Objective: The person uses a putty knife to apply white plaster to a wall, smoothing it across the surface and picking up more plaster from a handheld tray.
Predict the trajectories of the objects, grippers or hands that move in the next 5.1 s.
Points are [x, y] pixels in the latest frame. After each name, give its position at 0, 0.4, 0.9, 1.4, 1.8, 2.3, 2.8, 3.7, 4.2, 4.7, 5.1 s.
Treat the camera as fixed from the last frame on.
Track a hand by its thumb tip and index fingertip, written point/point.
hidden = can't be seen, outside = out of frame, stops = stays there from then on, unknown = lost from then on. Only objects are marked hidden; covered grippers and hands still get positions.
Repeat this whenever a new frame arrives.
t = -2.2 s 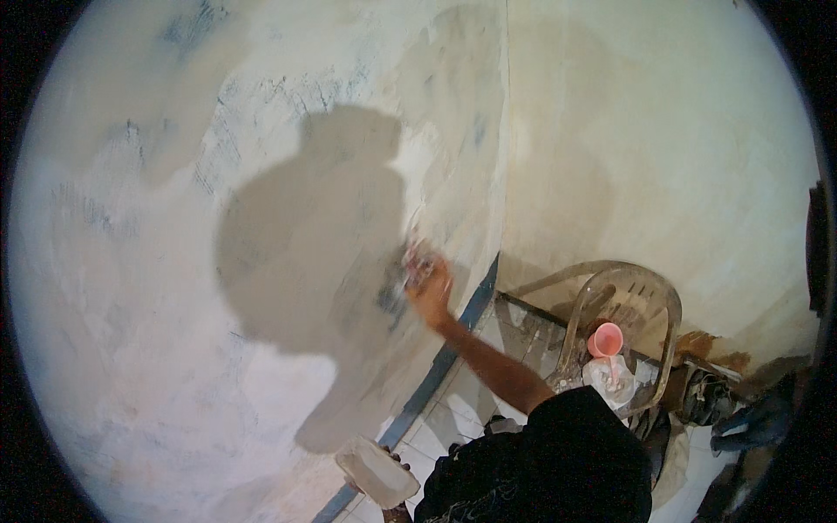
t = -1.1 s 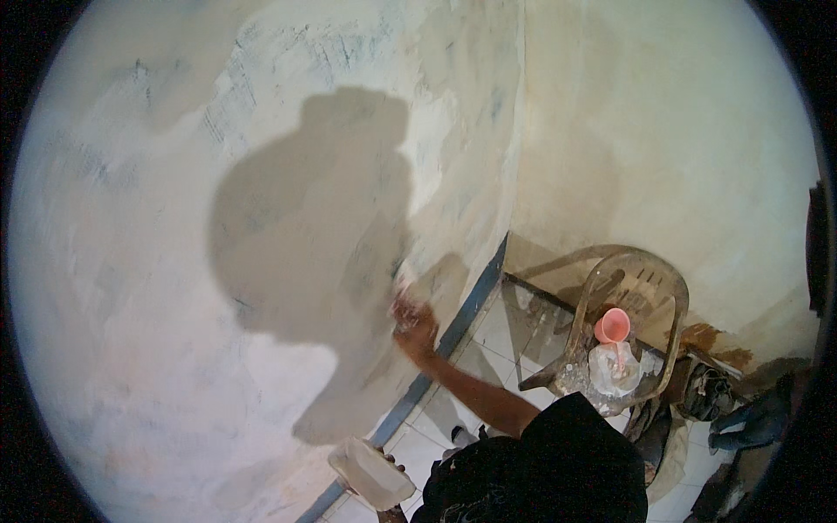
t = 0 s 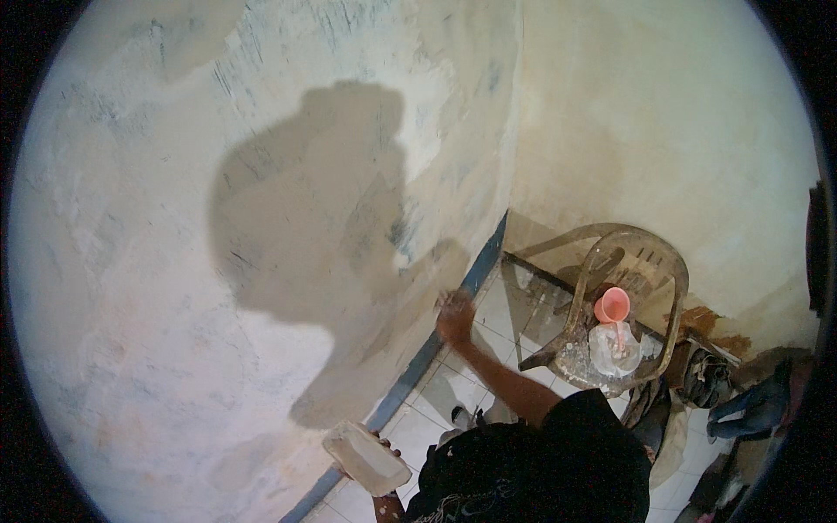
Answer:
red putty knife: [447, 299] [463, 209] [421, 339] [400, 288] [446, 301] [399, 272] [493, 183] [455, 214] [437, 320] [403, 291] [476, 225]
left hand: [330, 465]/[358, 428] [335, 478]/[366, 445] [335, 457]/[357, 432] [333, 476]/[363, 444] [330, 475]/[360, 440] [336, 468]/[369, 436] [343, 464]/[368, 437] [341, 464]/[368, 430] [344, 464]/[369, 429] [342, 466]/[375, 433] [344, 460]/[372, 426]
right hand: [441, 302]/[445, 292] [458, 227]/[465, 215] [409, 347]/[412, 340] [397, 295]/[400, 279] [431, 306]/[440, 288] [393, 291]/[398, 269] [483, 205]/[491, 189] [448, 234]/[457, 219] [431, 329]/[434, 315] [400, 309]/[401, 300] [467, 245]/[476, 229]

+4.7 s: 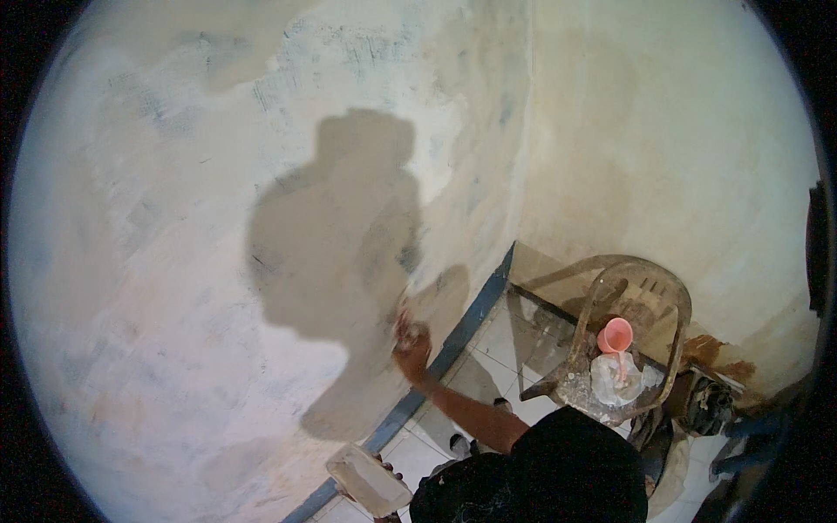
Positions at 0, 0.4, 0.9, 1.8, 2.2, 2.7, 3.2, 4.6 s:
red putty knife: [403, 319] [478, 258] [360, 369] [444, 225] [386, 349] [463, 302] [417, 402] [444, 239]
white plastic plaster tray: [368, 481] [370, 474] [368, 479] [396, 474] [410, 472] [419, 456] [415, 408] [394, 389]
left hand: [331, 484]/[366, 456] [334, 479]/[364, 448] [331, 485]/[362, 452] [360, 486]/[385, 449] [375, 482]/[400, 449] [385, 471]/[400, 437] [372, 413]/[394, 389] [361, 395]/[381, 372]
right hand: [399, 337]/[401, 328] [468, 278]/[478, 262] [371, 380]/[360, 366] [440, 245]/[449, 228] [397, 361]/[394, 350] [482, 293]/[475, 283] [428, 399]/[429, 373] [452, 243]/[451, 237]

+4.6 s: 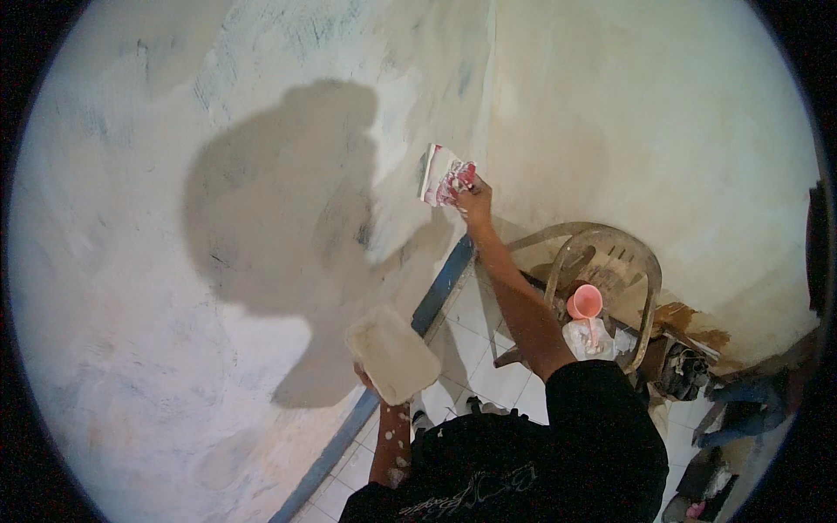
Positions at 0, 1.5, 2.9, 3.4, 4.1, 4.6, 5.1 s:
red putty knife: [446, 178] [432, 188] [472, 164] [361, 266] [421, 263] [372, 261] [372, 260]
white plastic plaster tray: [394, 356] [356, 402] [366, 391] [355, 392] [359, 389] [352, 392] [358, 401]
left hand: [355, 367]/[374, 337] [322, 410]/[340, 371] [329, 396]/[353, 361] [320, 401]/[339, 363] [320, 399]/[342, 361] [316, 395]/[343, 363] [318, 403]/[346, 369]
right hand: [457, 181]/[453, 177] [423, 212]/[432, 191] [463, 179]/[470, 163] [371, 297]/[368, 269] [414, 276]/[420, 248] [387, 285]/[380, 259] [377, 285]/[377, 269]

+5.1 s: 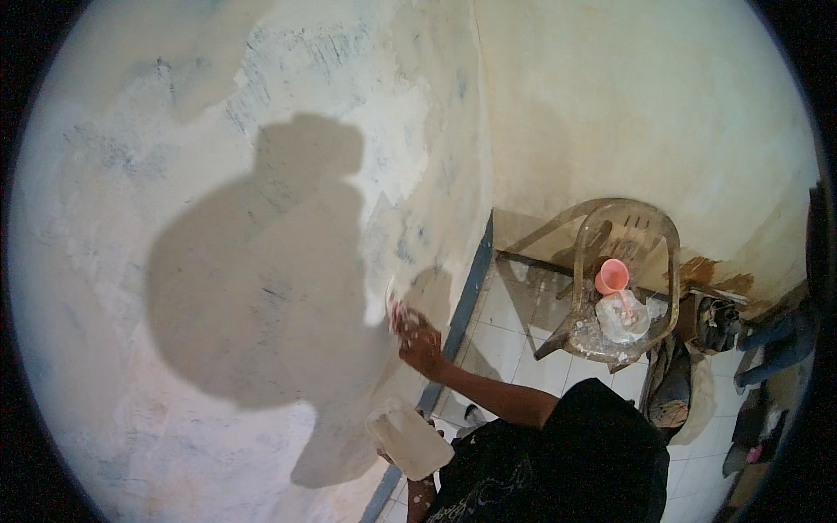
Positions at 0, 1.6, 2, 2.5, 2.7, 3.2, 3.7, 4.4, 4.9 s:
red putty knife: [398, 312] [450, 256] [378, 335] [398, 277] [379, 344] [392, 284] [432, 238] [396, 268] [425, 258]
right hand: [407, 334]/[404, 320] [445, 277]/[447, 259] [382, 368]/[376, 344] [401, 297]/[405, 267] [386, 382]/[380, 356] [380, 317]/[388, 288] [418, 259]/[432, 232] [396, 309]/[402, 284] [423, 283]/[426, 269]

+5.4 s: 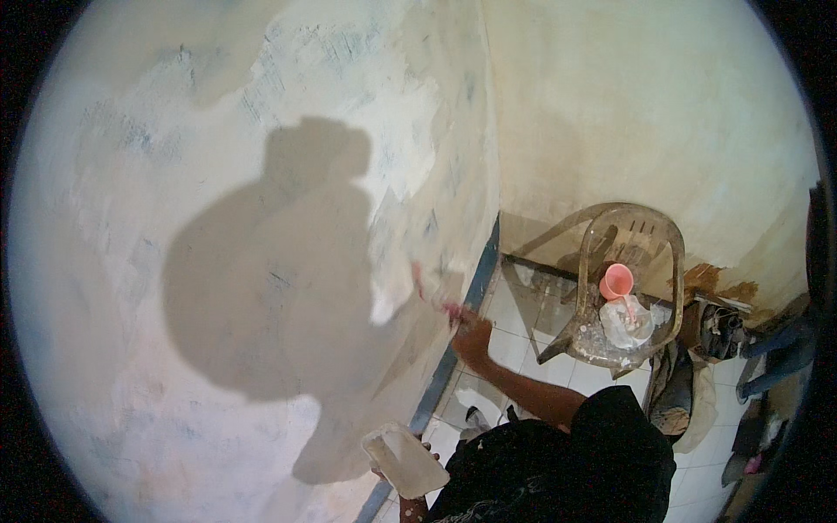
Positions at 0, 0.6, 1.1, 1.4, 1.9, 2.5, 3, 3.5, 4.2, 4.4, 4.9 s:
red putty knife: [438, 299] [469, 268] [449, 343] [440, 286] [433, 277] [455, 238] [437, 370] [481, 313] [427, 323] [459, 312] [436, 344]
white plastic plaster tray: [404, 462] [395, 476] [413, 495] [398, 498] [389, 482] [387, 477] [385, 475] [386, 470] [403, 473] [406, 465] [411, 472]
left hand: [366, 463]/[399, 432] [360, 477]/[386, 449] [375, 503]/[402, 468] [366, 493]/[391, 471] [351, 486]/[381, 455] [348, 481]/[384, 453] [348, 476]/[385, 447] [348, 473]/[384, 445] [366, 480]/[391, 446] [369, 473]/[393, 437] [375, 482]/[397, 445]
right hand: [452, 316]/[448, 311] [472, 283]/[476, 277] [442, 350]/[439, 337] [439, 304]/[445, 287] [431, 297]/[435, 280] [442, 256]/[450, 236] [451, 387]/[444, 374] [496, 311]/[488, 320] [429, 343]/[428, 321] [458, 319]/[458, 301] [440, 360]/[436, 340]

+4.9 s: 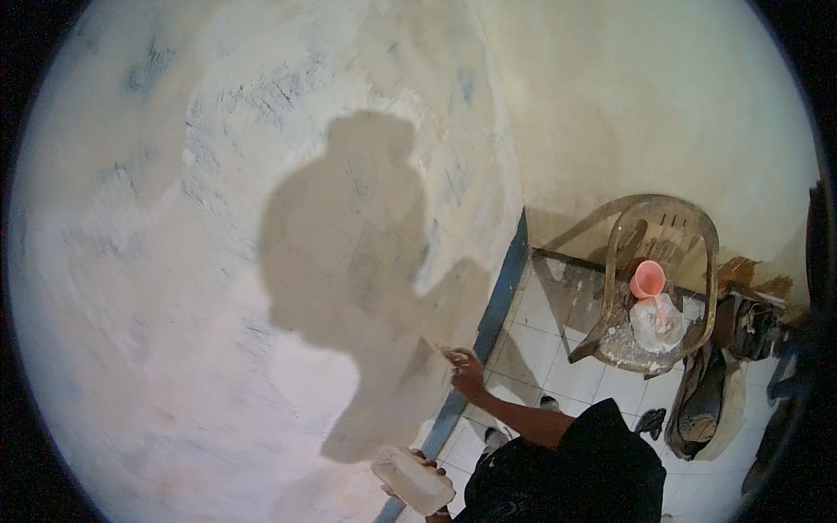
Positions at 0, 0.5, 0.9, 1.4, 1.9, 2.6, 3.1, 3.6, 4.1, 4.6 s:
red putty knife: [447, 356] [439, 250] [440, 292] [490, 187] [449, 343] [469, 352] [469, 361] [520, 369] [472, 265] [428, 325]
white plastic plaster tray: [412, 480] [408, 481] [397, 475] [401, 489] [419, 459] [469, 365] [475, 361] [489, 358] [471, 387] [427, 454]
left hand: [378, 487]/[401, 454] [377, 484]/[399, 452] [370, 470]/[402, 447] [372, 496]/[398, 465] [382, 468]/[405, 435] [426, 376]/[452, 346] [431, 365]/[454, 337] [440, 359]/[460, 332] [428, 400]/[446, 369] [397, 472]/[407, 435]
right hand: [451, 372]/[448, 352] [436, 274]/[442, 248] [452, 305]/[449, 290] [496, 199]/[491, 186] [467, 328]/[462, 332] [487, 344]/[487, 323] [487, 348]/[485, 332] [508, 353]/[523, 353] [492, 260]/[485, 254] [431, 343]/[431, 330]

